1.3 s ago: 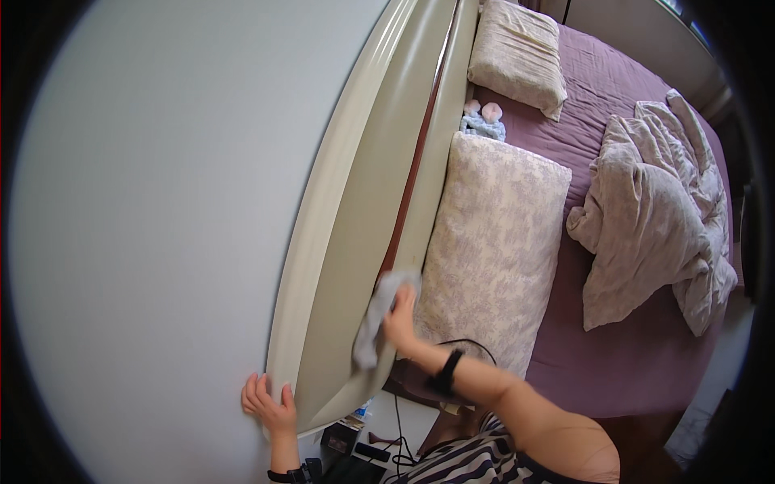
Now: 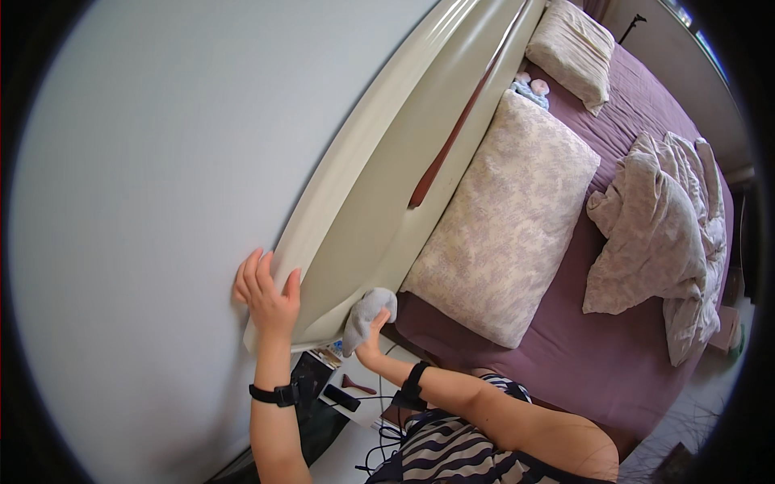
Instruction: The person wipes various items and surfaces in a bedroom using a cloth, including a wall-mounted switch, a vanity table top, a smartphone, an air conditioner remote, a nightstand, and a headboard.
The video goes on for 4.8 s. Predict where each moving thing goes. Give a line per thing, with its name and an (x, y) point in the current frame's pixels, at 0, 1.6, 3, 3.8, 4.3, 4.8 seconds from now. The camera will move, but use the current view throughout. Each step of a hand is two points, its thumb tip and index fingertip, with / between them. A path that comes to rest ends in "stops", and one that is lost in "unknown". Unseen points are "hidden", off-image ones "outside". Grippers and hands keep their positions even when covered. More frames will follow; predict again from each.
gray cloth: (367, 317) (263, 290) (368, 322) (402, 244) (429, 188) (379, 297)
left hand: (292, 271)/(267, 255) (312, 413)/(296, 409) (300, 378)/(286, 371) (271, 308)/(256, 287) (268, 317)/(250, 294) (266, 331)/(240, 306)
right hand: (356, 307)/(381, 293) (271, 318)/(258, 306) (356, 335)/(346, 333) (411, 244)/(417, 233) (425, 179)/(442, 159) (364, 299)/(382, 281)

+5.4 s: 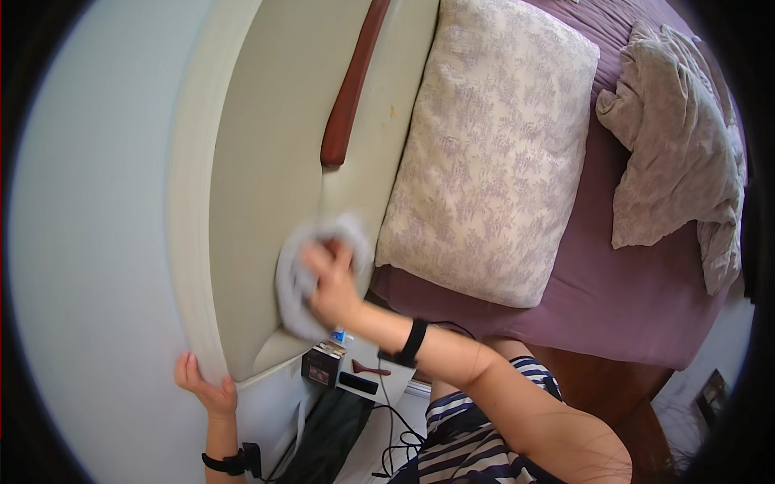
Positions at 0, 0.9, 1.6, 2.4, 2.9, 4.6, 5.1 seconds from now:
gray cloth: (315, 272) (281, 322) (498, 422) (610, 462) (644, 449) hidden hidden
left hand: (226, 374)/(189, 356) (213, 353)/(183, 338) (196, 306)/(163, 301) (628, 437)/(634, 427) (686, 426)/(690, 421) unknown
right hand: (312, 276)/(297, 247) (283, 312)/(284, 288) (501, 420)/(495, 402) (618, 460)/(622, 451) (645, 451)/(649, 445) unknown

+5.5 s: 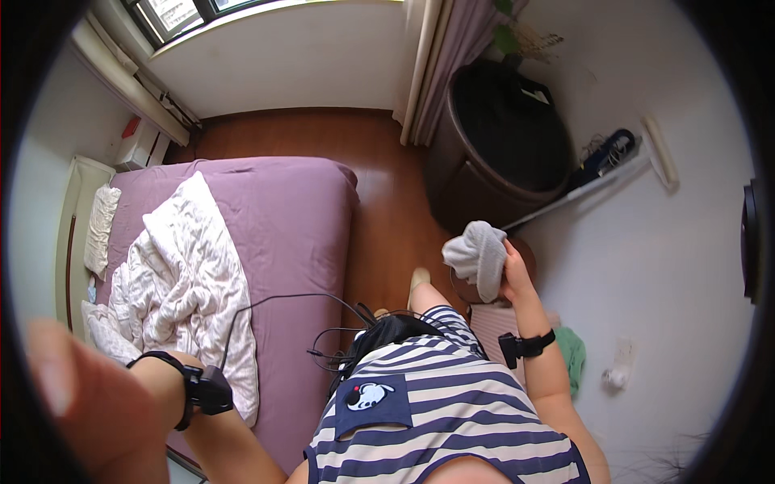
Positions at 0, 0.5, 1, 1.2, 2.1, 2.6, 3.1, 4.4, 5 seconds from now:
gray cloth: (476, 257) (420, 99) (321, 50) (301, 46) (157, 96) (128, 109) (93, 149) (66, 184) (63, 209)
right hand: (492, 242)/(482, 232) (420, 86)/(413, 87) (316, 40)/(314, 46) (296, 35)/(294, 41) (152, 91)/(152, 96) (123, 105)/(124, 110) (89, 147)/(90, 150) (73, 165)/(70, 165) (76, 166)/(73, 167)

